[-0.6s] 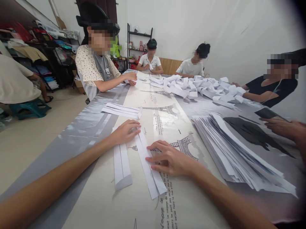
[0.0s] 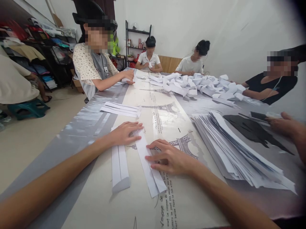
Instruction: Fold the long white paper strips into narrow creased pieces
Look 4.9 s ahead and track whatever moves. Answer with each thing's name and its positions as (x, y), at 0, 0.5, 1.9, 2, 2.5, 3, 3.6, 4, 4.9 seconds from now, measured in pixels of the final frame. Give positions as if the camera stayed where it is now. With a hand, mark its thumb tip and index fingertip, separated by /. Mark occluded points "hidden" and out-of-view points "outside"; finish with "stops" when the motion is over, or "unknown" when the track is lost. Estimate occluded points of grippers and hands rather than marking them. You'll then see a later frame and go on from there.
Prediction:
folded white paper strip: (149, 161) (149, 160) (155, 146) (156, 150) (156, 149) (151, 148) (149, 147) (151, 149) (148, 160)
left hand: (141, 137)/(145, 128) (141, 135)/(145, 129) (145, 140)/(142, 146) (144, 142)/(140, 147) (146, 142)/(153, 139) (146, 145)/(147, 145) (144, 140)/(145, 141) (142, 146)/(143, 148) (141, 147)/(142, 132)
right hand: (153, 168)/(147, 162) (153, 167)/(146, 162) (162, 154)/(163, 157) (161, 154)/(162, 157) (161, 152)/(158, 147) (155, 161)/(150, 155) (156, 157)/(150, 157) (156, 156)/(150, 156) (152, 173)/(142, 156)

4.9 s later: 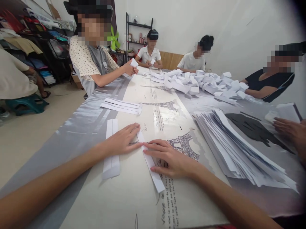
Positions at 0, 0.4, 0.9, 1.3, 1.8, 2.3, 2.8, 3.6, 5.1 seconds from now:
folded white paper strip: (149, 157) (148, 158) (148, 158) (148, 159) (148, 160) (148, 159) (149, 159) (153, 148) (138, 161)
left hand: (142, 144)/(142, 129) (142, 145)/(142, 130) (141, 144)/(142, 131) (141, 145)/(142, 131) (142, 144)/(142, 130) (142, 145)/(141, 129) (142, 145)/(142, 127) (126, 130)/(125, 136) (135, 133)/(138, 130)
right hand: (153, 171)/(143, 154) (156, 182)/(143, 153) (161, 188)/(144, 158) (154, 173)/(145, 160) (147, 148)/(142, 147) (147, 149)/(143, 146) (145, 152)/(146, 148) (150, 141)/(151, 132) (139, 153)/(135, 142)

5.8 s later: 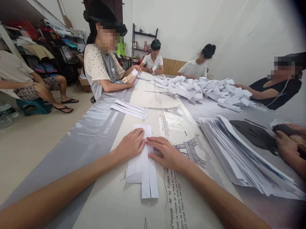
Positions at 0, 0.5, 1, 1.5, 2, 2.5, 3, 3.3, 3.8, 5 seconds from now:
folded white paper strip: (149, 162) (150, 160) (149, 159) (144, 151) (144, 147) stops
left hand: (144, 139)/(146, 134) (144, 140)/(146, 132) (144, 140)/(144, 133) (140, 136)/(140, 130) (140, 137)/(141, 131) (140, 137)/(141, 132) (140, 137)/(141, 131) (140, 137)/(141, 131) (140, 137)/(141, 131) (141, 135)/(147, 127)
right hand: (149, 156)/(145, 143) (151, 151)/(146, 142) (151, 157)/(145, 155) (145, 190)/(145, 178) (142, 171)/(142, 175) (141, 170)/(140, 173) (142, 170)/(142, 168) (141, 170)/(144, 172) (148, 174)/(145, 179) (148, 175)/(141, 175)

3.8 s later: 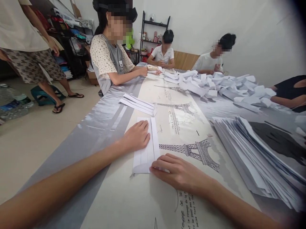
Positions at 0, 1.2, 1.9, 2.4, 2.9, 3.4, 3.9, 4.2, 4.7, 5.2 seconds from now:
left hand: (150, 133)/(150, 127) (151, 131)/(157, 123) (156, 165)/(166, 145) (157, 165)/(156, 161) (158, 168)/(156, 162) (161, 170)/(162, 168) (161, 168)/(156, 166) (160, 168)/(155, 166) (159, 169)/(159, 166) (159, 169)/(162, 166)
right hand: (159, 173)/(155, 177) (158, 174)/(151, 173) (163, 172)/(155, 170) (165, 167)/(168, 167) (166, 164)/(170, 169) (166, 164)/(169, 164) (162, 176)/(158, 181) (163, 178)/(153, 178) (170, 179)/(163, 182) (177, 173)/(172, 178)

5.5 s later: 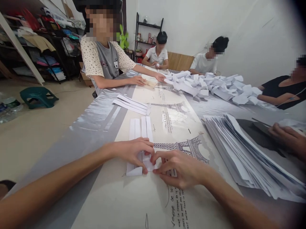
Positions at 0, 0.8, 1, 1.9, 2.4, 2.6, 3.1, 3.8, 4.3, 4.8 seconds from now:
folded white paper strip: (148, 140) (152, 134) (151, 131) (141, 116) (123, 112) (127, 113) (133, 112) (135, 114) (137, 110) (131, 110)
left hand: (150, 175)/(153, 166) (156, 149)/(153, 153) (157, 152)/(151, 156) (136, 117)/(141, 118) (122, 114)/(127, 113) (126, 116)/(128, 112) (133, 118)/(133, 114) (132, 120)/(136, 116) (137, 110)/(139, 107) (134, 111)/(131, 104)
right hand: (164, 177)/(158, 181) (168, 149)/(163, 148) (167, 150)/(164, 154) (183, 135)/(177, 137) (184, 127)/(180, 128) (181, 128)/(177, 130) (182, 127)/(177, 128) (181, 127)/(177, 128) (180, 129)/(176, 133) (221, 117)/(217, 113)

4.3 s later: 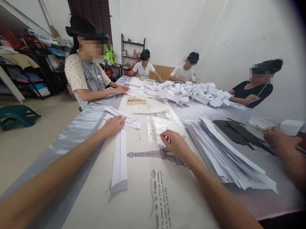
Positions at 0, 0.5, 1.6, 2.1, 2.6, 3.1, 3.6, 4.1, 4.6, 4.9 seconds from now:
folded white paper strip: (123, 122) (117, 122) stops
long white paper sheet: hidden hidden (230, 150) (226, 150) (137, 143) (138, 150) (133, 157) (131, 154) (137, 155) (138, 154)
left hand: (123, 122)/(126, 118) (120, 123)/(117, 116) (128, 142)/(130, 138) (128, 142)/(131, 139) (136, 142)/(137, 140) (122, 129)/(123, 128) (115, 126)/(127, 131) (127, 135)/(130, 131) (124, 129)/(127, 134) (122, 127)/(125, 132)
right hand: (163, 136)/(160, 140) (195, 122)/(192, 118) (205, 131)/(207, 130) (195, 126)/(192, 128) (146, 146)/(146, 142) (146, 152)/(141, 142) (138, 159)/(127, 155) (132, 165)/(133, 140) (136, 157)/(138, 162) (137, 156)/(138, 160)

